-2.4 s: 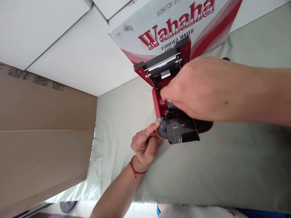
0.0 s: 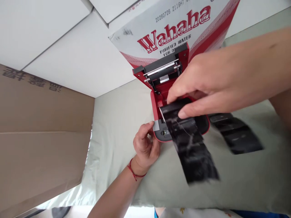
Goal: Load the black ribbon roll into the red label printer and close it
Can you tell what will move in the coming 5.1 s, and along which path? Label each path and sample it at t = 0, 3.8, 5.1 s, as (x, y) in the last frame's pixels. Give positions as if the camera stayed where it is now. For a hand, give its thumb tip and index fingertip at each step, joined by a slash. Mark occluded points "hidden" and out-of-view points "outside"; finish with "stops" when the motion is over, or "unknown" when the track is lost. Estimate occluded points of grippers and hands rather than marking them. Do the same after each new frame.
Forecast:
black ribbon roll with jagged tail: (186, 133) hidden (267, 123)
left hand: (158, 135)/(151, 123) (155, 135)/(156, 126) (157, 132)/(154, 119)

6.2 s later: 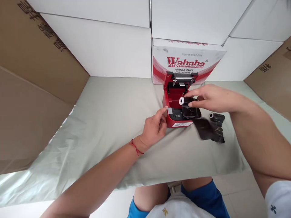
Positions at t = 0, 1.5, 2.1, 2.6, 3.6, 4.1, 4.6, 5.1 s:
black ribbon roll with longer tail: hidden (181, 115) (181, 115) (179, 115) (203, 114) (178, 138) stops
black ribbon roll with jagged tail: (217, 125) (217, 125) (217, 125) (217, 125) (217, 125) (217, 126) (220, 124) (188, 107)
left hand: (162, 122)/(170, 108) (163, 122)/(170, 99) (160, 116)/(172, 111) (161, 118)/(172, 113) (163, 119)/(173, 110) (163, 118)/(169, 103) (161, 118)/(168, 105) (163, 117)/(172, 104)

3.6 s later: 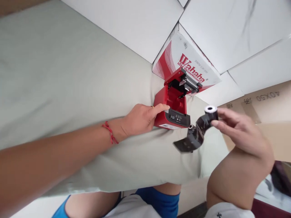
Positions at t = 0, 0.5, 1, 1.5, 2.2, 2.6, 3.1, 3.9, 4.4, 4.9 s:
black ribbon roll with longer tail: (201, 127) (168, 142) stops
black ribbon roll with jagged tail: (192, 131) (191, 138) (205, 140) (181, 113) (177, 117) (179, 119) (177, 119) (177, 119) (177, 119) (177, 113)
left hand: (152, 115)/(166, 110) (152, 114)/(166, 101) (151, 113)/(164, 103) (155, 113)/(173, 105) (164, 124)/(176, 122) (165, 124)/(175, 125) (151, 113)/(174, 99) (153, 112)/(168, 111) (153, 116)/(167, 111) (153, 115)/(167, 104)
right hand: (207, 121)/(202, 114) (194, 128)/(193, 125) (213, 139)/(205, 132) (179, 105)/(173, 103) (179, 97)/(174, 97) (192, 94)/(186, 88) (184, 111)/(176, 109) (182, 129)/(177, 121) (186, 113)/(181, 112) (175, 106)/(173, 104)

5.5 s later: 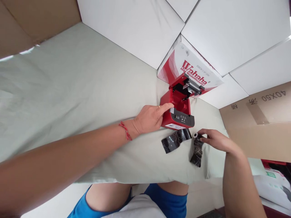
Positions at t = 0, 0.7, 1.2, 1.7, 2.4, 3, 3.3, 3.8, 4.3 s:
black ribbon roll with longer tail: (177, 140) (178, 145) (185, 115) (183, 119) (185, 121) (184, 121) stops
left hand: (160, 115)/(172, 107) (159, 115)/(173, 105) (160, 116)/(173, 106) (169, 120)/(181, 118) (167, 118)/(182, 112) (162, 113)/(177, 108) (160, 111)/(175, 111) (157, 113)/(173, 112) (156, 116)/(173, 111)
right hand: (200, 136)/(199, 135) (186, 133)/(183, 129) (187, 106)/(182, 102) (177, 108)/(174, 110) (193, 101)/(186, 104) (189, 114)/(182, 109) (191, 126)/(186, 121) (189, 129)/(183, 126) (188, 118)/(186, 124)

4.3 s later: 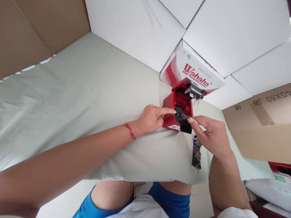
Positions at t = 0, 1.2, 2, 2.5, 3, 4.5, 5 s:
black ribbon roll with longer tail: (184, 121) (190, 159) (180, 158) stops
black ribbon roll with jagged tail: (196, 151) (196, 151) (198, 148) (207, 134) (186, 116) (185, 119) (185, 119)
left hand: (159, 117)/(175, 113) (162, 115)/(174, 106) (161, 116)/(172, 108) (161, 115)/(172, 104) (166, 117)/(184, 114) (162, 115)/(178, 111) (159, 115)/(175, 113)
right hand: (191, 119)/(188, 124) (186, 145)/(183, 144) (202, 139)/(199, 133) (211, 129)/(203, 120) (182, 110)/(176, 110) (193, 118)/(186, 112) (192, 125)/(185, 119)

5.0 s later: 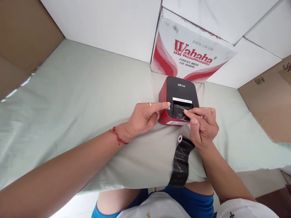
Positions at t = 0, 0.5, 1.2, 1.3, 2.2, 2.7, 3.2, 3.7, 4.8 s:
black ribbon roll with longer tail: (181, 159) (181, 159) (181, 159) (181, 159) (194, 117) (186, 111) (183, 117) (187, 116) (184, 117)
black ribbon roll with jagged tail: (181, 112) (181, 112) (205, 108) (217, 123) (214, 154) stops
left hand: (153, 112)/(170, 107) (156, 114)/(169, 107) (156, 114)/(170, 104) (155, 114)/(170, 104) (157, 115)/(170, 104) (157, 115)/(171, 104) (162, 116)/(182, 116) (160, 115)/(182, 107) (153, 111)/(170, 109)
right hand: (193, 118)/(182, 112) (190, 102)/(186, 111) (216, 106)/(213, 96) (227, 121)/(222, 114) (200, 110)/(194, 103) (182, 105)/(180, 106) (187, 102)/(178, 101) (198, 76)/(186, 86) (189, 127)/(187, 117)

